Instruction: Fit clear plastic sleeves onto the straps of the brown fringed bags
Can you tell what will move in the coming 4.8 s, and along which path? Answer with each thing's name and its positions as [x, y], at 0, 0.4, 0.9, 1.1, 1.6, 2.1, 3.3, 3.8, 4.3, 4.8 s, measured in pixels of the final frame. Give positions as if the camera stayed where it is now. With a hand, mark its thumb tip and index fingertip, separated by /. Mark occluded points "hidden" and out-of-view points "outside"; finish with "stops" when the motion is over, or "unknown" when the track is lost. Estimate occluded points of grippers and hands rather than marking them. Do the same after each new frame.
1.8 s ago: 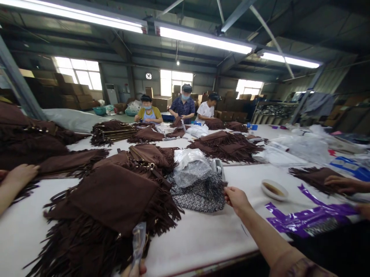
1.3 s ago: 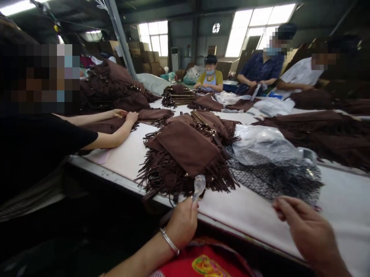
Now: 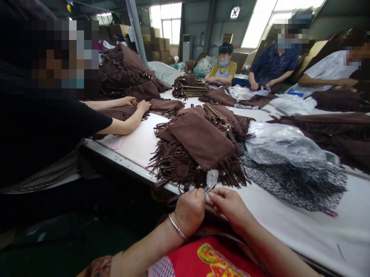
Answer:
long clear plastic sleeve: [209, 187] [211, 189] [205, 208] [206, 205] [203, 204] [230, 206] [240, 175] [235, 222] stops
left hand: [202, 197]/[203, 201] [206, 195]/[208, 206] [209, 195]/[210, 203] [209, 194]/[209, 203] [205, 192]/[200, 206] [215, 193]/[213, 194] [227, 176]/[223, 180] unknown
right hand: [208, 194]/[210, 199] [208, 193]/[210, 199] [211, 193]/[215, 199] [210, 191]/[209, 192] [213, 190]/[203, 188] [220, 187]/[219, 193] [232, 184]/[224, 187] [262, 140]/[263, 136] [270, 143]/[273, 143] [259, 183]/[257, 191]

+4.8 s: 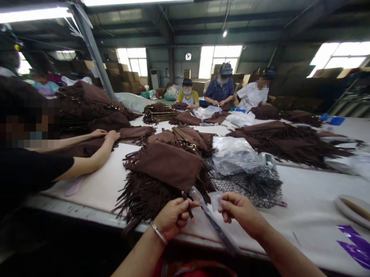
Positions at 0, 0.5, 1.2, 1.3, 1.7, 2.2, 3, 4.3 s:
brown fringed bag: [168, 165] [168, 172] [166, 173] [166, 174] [168, 174] [168, 173] [168, 173] [165, 176]
small clear plastic sleeve: [216, 201] [196, 209] [202, 234] [203, 242] [200, 247] [195, 250] [181, 225] [173, 218]
left hand: [190, 202]/[192, 205] [190, 210]/[192, 215] [187, 208]/[189, 214] [189, 206]/[188, 213] [193, 208]/[186, 218] [191, 211]/[186, 219] [178, 215]/[178, 219] [176, 217]/[180, 218]
right hand: [220, 201]/[222, 208] [199, 195]/[200, 199] [204, 229]/[211, 241] [205, 239]/[211, 250] [201, 243]/[206, 253] [197, 238]/[202, 248] [183, 218]/[187, 232] [181, 213]/[178, 217]

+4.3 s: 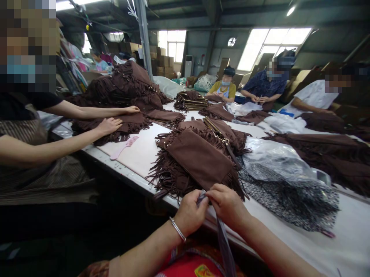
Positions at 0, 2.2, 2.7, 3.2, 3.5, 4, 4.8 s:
brown fringed bag: [199, 159] hidden hidden [200, 165] [200, 166] [195, 166] [198, 169]
small clear plastic sleeve: [202, 198] hidden hidden [204, 204] [203, 207] [202, 205] [206, 211]
right hand: [210, 196]/[206, 199] [337, 189]/[334, 191] [330, 208]/[320, 212] [262, 219]/[257, 226] [207, 206]/[207, 218] [203, 202]/[208, 215] [208, 213]/[207, 221]

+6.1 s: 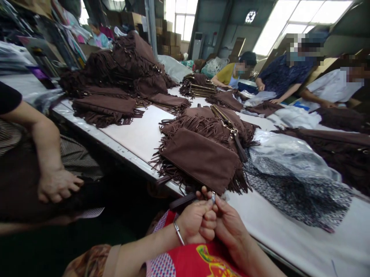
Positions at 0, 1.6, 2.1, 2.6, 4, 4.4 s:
brown fringed bag: [201, 159] [250, 63] [243, 93] stops
long clear plastic sleeve: [183, 202] [309, 61] hidden hidden hidden hidden
brown fringed bag: [234, 123] [234, 123] [235, 122] [257, 117] [207, 134] [207, 133]
left hand: [214, 201]/[214, 209] [271, 97]/[264, 96] [241, 110]/[236, 107] [276, 89]/[270, 93] [211, 168]/[209, 171] [236, 185]/[233, 191]

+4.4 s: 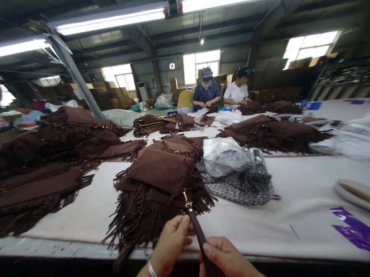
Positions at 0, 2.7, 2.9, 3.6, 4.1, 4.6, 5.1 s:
long clear plastic sleeve: hidden hidden [234, 181] [235, 273] outside outside [217, 274]
left hand: [187, 217]/[191, 223] [190, 220]/[193, 221] [193, 221]/[194, 221] [188, 212]/[189, 208] [201, 223]/[200, 220] [204, 231]/[204, 227] [182, 198]/[188, 204]

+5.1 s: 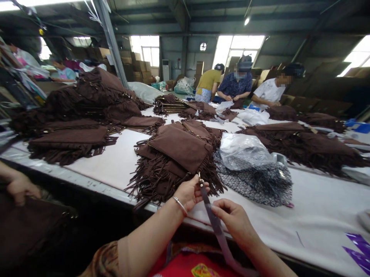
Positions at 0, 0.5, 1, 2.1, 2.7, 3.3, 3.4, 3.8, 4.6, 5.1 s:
long clear plastic sleeve: [222, 240] [225, 222] [213, 208] [213, 215] [207, 212] [202, 209] [201, 209] [214, 214] [208, 227] [197, 221]
left hand: [197, 175]/[203, 182] [203, 182]/[201, 184] [204, 183]/[205, 188] [201, 183]/[202, 178] [197, 174]/[198, 177] [197, 176]/[198, 178] [196, 177]/[197, 180] [196, 176]/[196, 178] [193, 171]/[198, 178] [198, 203]/[200, 207]
right hand: [212, 208]/[215, 213] [206, 183]/[208, 186] [200, 171]/[202, 175] [201, 177]/[199, 174] [201, 170]/[200, 176] [199, 182]/[202, 191] [199, 183]/[201, 191] [202, 189]/[203, 196] [196, 195]/[199, 203] [194, 192]/[195, 201]

